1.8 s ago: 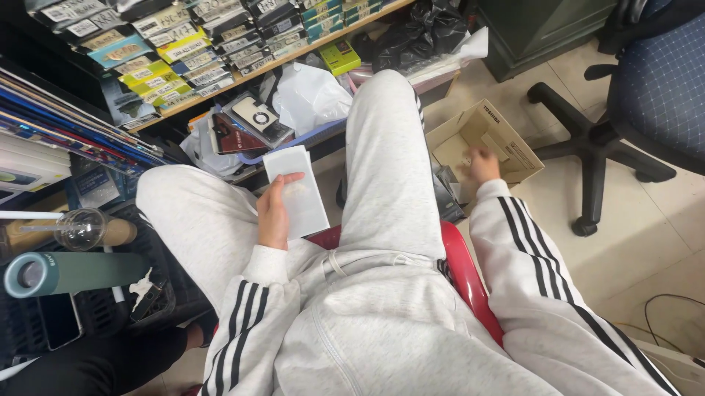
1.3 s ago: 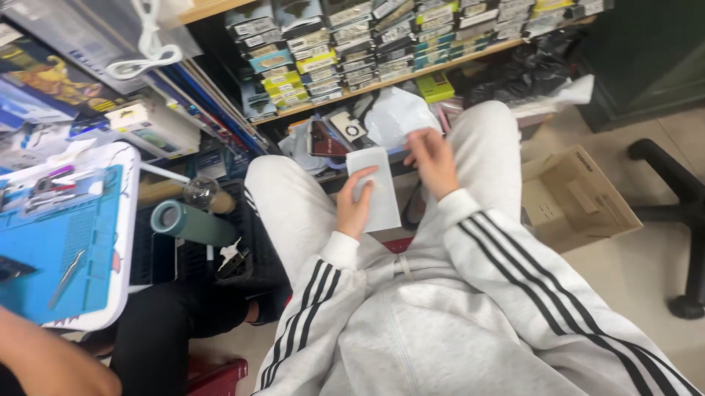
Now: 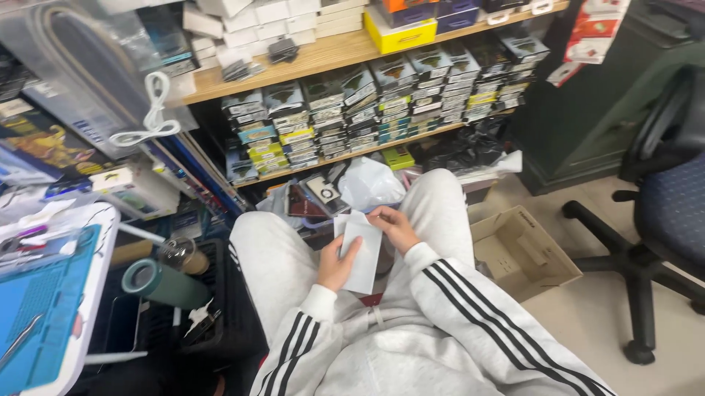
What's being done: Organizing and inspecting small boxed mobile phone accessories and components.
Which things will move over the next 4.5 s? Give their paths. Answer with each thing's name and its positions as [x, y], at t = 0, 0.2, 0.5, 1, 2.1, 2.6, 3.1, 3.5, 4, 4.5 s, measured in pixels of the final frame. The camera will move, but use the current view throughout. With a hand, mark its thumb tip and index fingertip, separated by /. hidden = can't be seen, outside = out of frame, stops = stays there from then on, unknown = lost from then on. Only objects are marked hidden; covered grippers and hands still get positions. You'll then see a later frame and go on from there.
black screen protector with gold logo: hidden [368, 208] [371, 203] [391, 195] [359, 208] [367, 214] stops
white protector sleeve: [360, 256] [363, 253] [362, 251] [362, 251] [348, 253] stops
stack of white sleeved screen protectors: [342, 230] [344, 229] [343, 229] [344, 229] [325, 226] [332, 228] [330, 227] stops
left hand: [362, 240]/[360, 242] [365, 240]/[362, 245] [363, 238]/[363, 245] [359, 240]/[359, 240] [340, 232]/[344, 227] [341, 234]/[350, 232] [340, 233]/[348, 229] stops
right hand: [366, 216]/[366, 214] [374, 205]/[376, 207] [377, 201]/[376, 208] [403, 182]/[391, 189] [363, 206]/[347, 205] [375, 200]/[371, 182] [376, 199]/[366, 186] [353, 231]/[335, 225] [362, 215]/[348, 204] [378, 198]/[373, 181]

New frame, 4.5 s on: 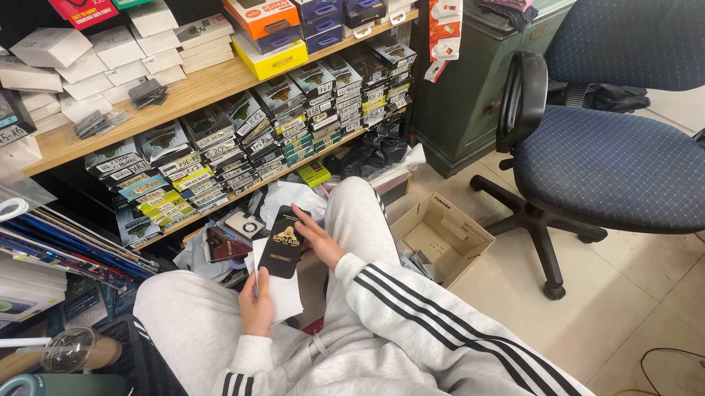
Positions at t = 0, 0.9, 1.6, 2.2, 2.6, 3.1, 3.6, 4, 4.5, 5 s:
black screen protector with gold logo: [285, 242] [275, 239] [285, 239] [270, 236] [287, 240] [286, 239] [282, 240] [295, 245] [285, 240] [282, 242]
left hand: [262, 269]/[272, 264] [254, 269]/[262, 264] [267, 264]/[265, 260] [257, 266]/[257, 260] [266, 263]/[268, 257] [267, 266]/[271, 260] [266, 267]/[269, 261] [273, 264]/[277, 259] [268, 265]/[273, 259] [266, 266]/[269, 260]
right hand: [296, 224]/[289, 206] [282, 248]/[264, 240] [298, 220]/[293, 207] [277, 260]/[269, 270] [297, 221]/[295, 206] [278, 249]/[268, 249] [273, 255]/[264, 248] [297, 220]/[295, 201] [283, 240]/[274, 228] [270, 261]/[259, 260]

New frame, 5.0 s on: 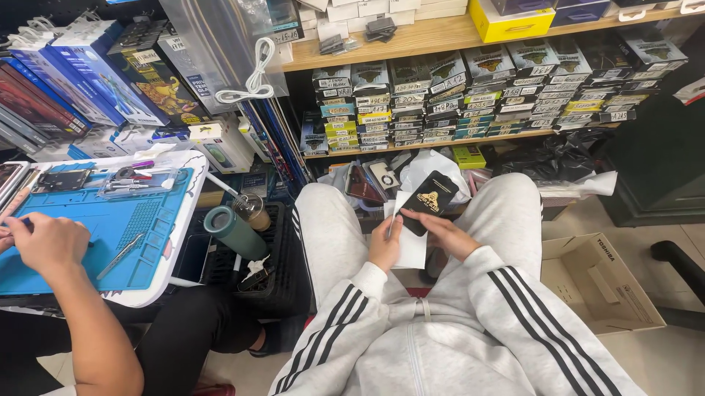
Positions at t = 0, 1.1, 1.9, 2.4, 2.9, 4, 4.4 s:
black screen protector with gold logo: [427, 201] [428, 202] [414, 193] [429, 200] [419, 194] [437, 208] [435, 200]
right hand: [416, 212]/[402, 207] [432, 203]/[426, 188] [416, 220]/[400, 214] [454, 191]/[450, 177] [415, 218]/[402, 220] [455, 188]/[457, 172] [432, 201]/[420, 195]

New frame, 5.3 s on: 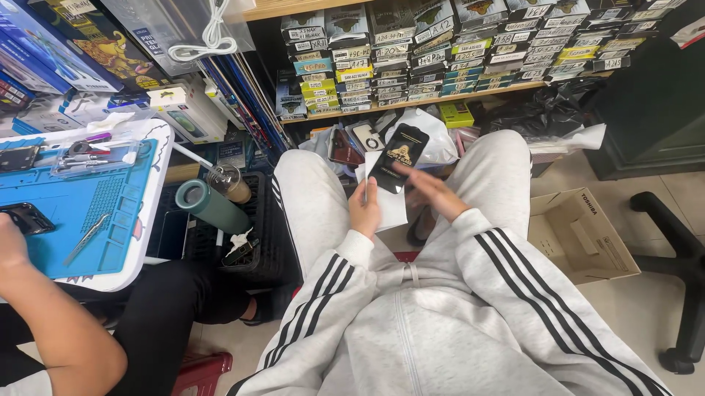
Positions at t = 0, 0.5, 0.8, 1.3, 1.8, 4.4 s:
black screen protector with gold logo: [399, 157] [416, 166] [412, 165] [414, 164] [421, 166] [412, 157]
stack of white sleeved screen protectors: [361, 175] [377, 175] [372, 175] [375, 174] [379, 174] [368, 171]
left hand: [374, 178]/[374, 173] [389, 178]/[390, 176] [384, 182]/[388, 179] [385, 180]/[388, 176] [391, 181]/[393, 177] [385, 176]/[382, 173]
right hand: [409, 171]/[397, 164] [440, 151]/[436, 137] [401, 177]/[390, 171] [421, 162]/[414, 150] [459, 145]/[469, 136] outside/[688, 98]

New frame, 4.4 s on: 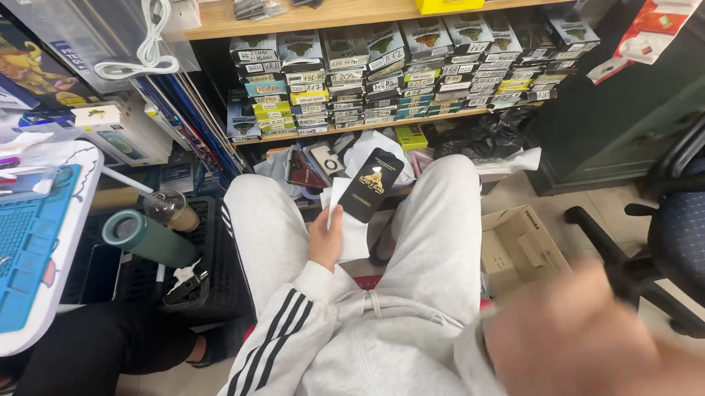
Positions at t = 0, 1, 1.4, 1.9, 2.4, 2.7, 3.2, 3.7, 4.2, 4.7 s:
black screen protector with gold logo: [370, 185] [389, 193] [380, 197] [409, 174] [396, 172] [384, 179] [383, 189] [372, 194] hidden hidden
white protector sleeve: [350, 229] [366, 245] [360, 250] [364, 239] [364, 240] [364, 243] [365, 246] [364, 244] [362, 242] [372, 225]
stack of white sleeved screen protectors: [327, 200] [347, 210] [341, 207] [343, 208] [345, 206] [345, 209] [347, 209] [343, 208] [341, 207] [347, 213]
left hand: [344, 205]/[341, 201] [354, 214]/[357, 214] [357, 211]/[356, 210] [363, 217]/[361, 217] [362, 215]/[362, 216] [364, 216]/[364, 215] [364, 218]/[364, 215] [362, 215]/[364, 214] [358, 214]/[362, 214] [356, 215]/[360, 213]
right hand: outside/[615, 161] [387, 182]/[393, 181] [381, 190]/[379, 194] [416, 172]/[411, 179] [404, 174]/[398, 178] [386, 181]/[380, 187] [404, 176]/[399, 166] [392, 180]/[378, 181] [376, 196]/[370, 199] [381, 192]/[382, 177]

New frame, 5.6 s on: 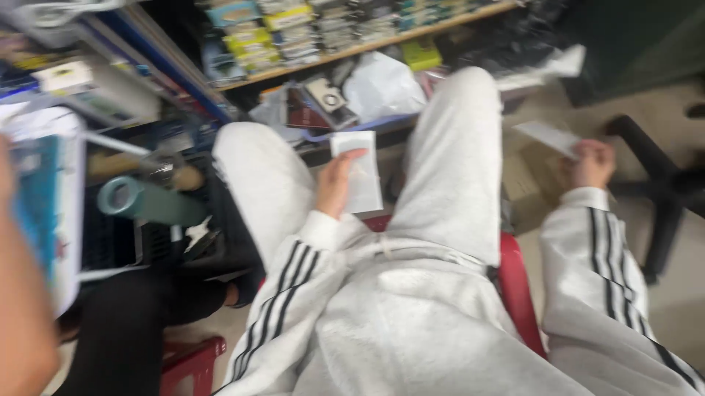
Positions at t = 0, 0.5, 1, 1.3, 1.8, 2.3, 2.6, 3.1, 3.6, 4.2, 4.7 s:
white protector sleeve: [551, 139] [520, 203] [509, 203] [499, 198] hidden hidden hidden hidden hidden hidden hidden
stack of white sleeved screen protectors: [359, 171] [366, 171] [367, 170] [358, 171] [356, 168] [345, 144] [350, 143] [348, 143] [347, 143] [352, 141] [352, 140]
white protector sleeve: [357, 174] [363, 173] [364, 173] [355, 174] [359, 171] [370, 163] stops
left hand: [347, 161]/[363, 151] [366, 161]/[384, 154] [360, 158]/[377, 153] [350, 160]/[361, 152] [363, 158]/[359, 141] [365, 151]/[366, 150] [368, 153]/[368, 151] [369, 153]/[368, 149] [369, 152]/[367, 149] [373, 155]/[373, 157] [374, 153]/[374, 157]
right hand: [579, 146]/[586, 144] [536, 191]/[537, 198] [533, 201]/[527, 212] [530, 151]/[526, 149] [377, 132]/[382, 117] [388, 118]/[385, 124] [394, 111]/[382, 122] [402, 108]/[381, 121] [402, 109]/[381, 123] [383, 124]/[382, 131] [395, 107]/[396, 117]

